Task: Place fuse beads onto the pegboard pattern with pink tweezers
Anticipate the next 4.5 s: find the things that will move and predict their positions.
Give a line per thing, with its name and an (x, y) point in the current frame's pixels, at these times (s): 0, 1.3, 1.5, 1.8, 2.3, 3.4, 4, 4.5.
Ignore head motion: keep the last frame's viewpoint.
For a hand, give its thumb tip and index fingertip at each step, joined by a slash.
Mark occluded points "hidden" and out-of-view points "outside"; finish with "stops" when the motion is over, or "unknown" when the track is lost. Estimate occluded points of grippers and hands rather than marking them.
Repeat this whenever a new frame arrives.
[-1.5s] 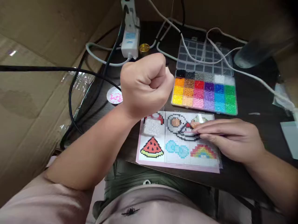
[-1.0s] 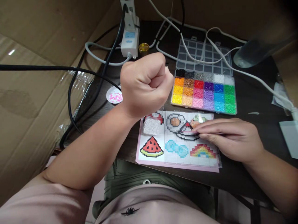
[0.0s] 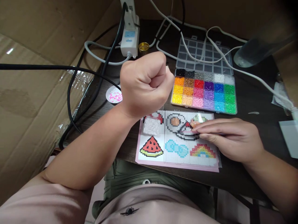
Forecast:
right hand: (194, 132)/(192, 134) (190, 134)/(187, 139) stops

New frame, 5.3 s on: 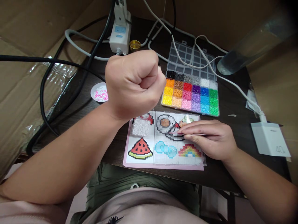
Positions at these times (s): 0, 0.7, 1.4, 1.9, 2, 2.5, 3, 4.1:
left hand: (155, 70)/(129, 89) (154, 70)/(129, 88) (157, 68)/(130, 91) (164, 65)/(129, 88) (162, 66)/(129, 89) (151, 58)/(138, 86) (152, 65)/(143, 96) (156, 71)/(132, 91)

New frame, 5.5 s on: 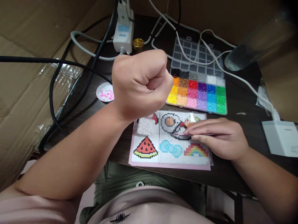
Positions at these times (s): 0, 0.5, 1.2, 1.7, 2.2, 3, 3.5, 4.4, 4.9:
pink tweezers: (206, 135) (205, 135) (203, 136) (208, 133) (217, 124) (224, 116) (224, 121) (224, 128) (232, 122)
left hand: (182, 66)/(136, 86) (163, 72)/(136, 89) (175, 64)/(137, 87) (171, 72)/(139, 90) (159, 75)/(137, 90) (158, 73)/(135, 91) (163, 71)/(136, 89) (163, 69)/(139, 92) (169, 66)/(140, 91)
right hand: (186, 136)/(184, 139) (185, 136)/(183, 138) (182, 137)/(181, 140) (185, 135)/(187, 136) (192, 125)/(193, 126) (201, 116)/(204, 119) (203, 122)/(206, 124) (207, 127)/(204, 127) (211, 124)/(221, 116)

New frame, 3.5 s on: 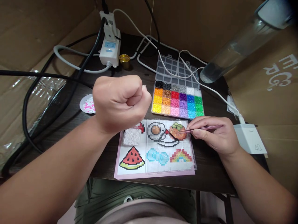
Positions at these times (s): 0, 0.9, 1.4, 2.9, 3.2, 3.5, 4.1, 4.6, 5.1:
pink tweezers: (202, 129) (201, 136) (206, 130) (196, 151) (193, 147) (199, 144) (211, 140) (199, 147) (196, 150)
left hand: (145, 88)/(119, 105) (145, 86)/(121, 108) (150, 84)/(123, 107) (155, 86)/(122, 105) (155, 85)/(122, 105) (151, 82)/(121, 107) (148, 83)/(123, 110) (147, 81)/(122, 109) (151, 83)/(122, 107)
right hand: (185, 130)/(188, 131) (188, 135)/(186, 134) (191, 132)/(198, 125) (178, 144)/(174, 149) (176, 141)/(174, 146) (180, 138)/(183, 133) (186, 136)/(192, 133) (178, 141)/(180, 143) (177, 143)/(178, 145)

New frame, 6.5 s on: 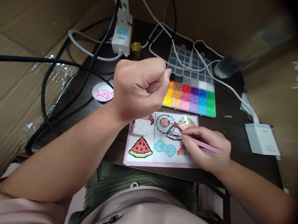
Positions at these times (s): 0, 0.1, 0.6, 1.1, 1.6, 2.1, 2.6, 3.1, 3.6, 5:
left hand: (164, 69)/(137, 90) (165, 70)/(139, 93) (163, 69)/(138, 92) (169, 67)/(138, 92) (171, 68)/(137, 93) (167, 68)/(138, 94) (165, 68)/(138, 93) (166, 71)/(139, 93) (167, 66)/(137, 93) (165, 69)/(137, 93)
right hand: (182, 134)/(179, 138) (182, 135)/(178, 138) (182, 135)/(179, 140) (181, 137)/(176, 141) (181, 137)/(175, 143) (181, 137)/(175, 143) (182, 138)/(173, 143) (181, 138)/(172, 142) (181, 138)/(173, 142) (181, 136)/(176, 140)

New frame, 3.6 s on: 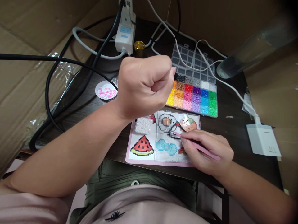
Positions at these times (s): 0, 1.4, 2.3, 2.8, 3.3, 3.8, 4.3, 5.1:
pink tweezers: (197, 146) (197, 145) (197, 145) (198, 143) (206, 139) (205, 136) (208, 137) (206, 136)
left hand: (171, 64)/(142, 91) (169, 68)/(142, 91) (174, 69)/(143, 89) (169, 70)/(141, 90) (172, 70)/(141, 90) (172, 68)/(143, 93) (178, 68)/(143, 95) (165, 71)/(143, 94)
right hand: (182, 137)/(175, 141) (182, 135)/(178, 139) (183, 135)/(177, 140) (183, 135)/(178, 139) (188, 132)/(187, 133) (183, 130)/(184, 134) (186, 129)/(187, 130) (184, 128)/(186, 130)

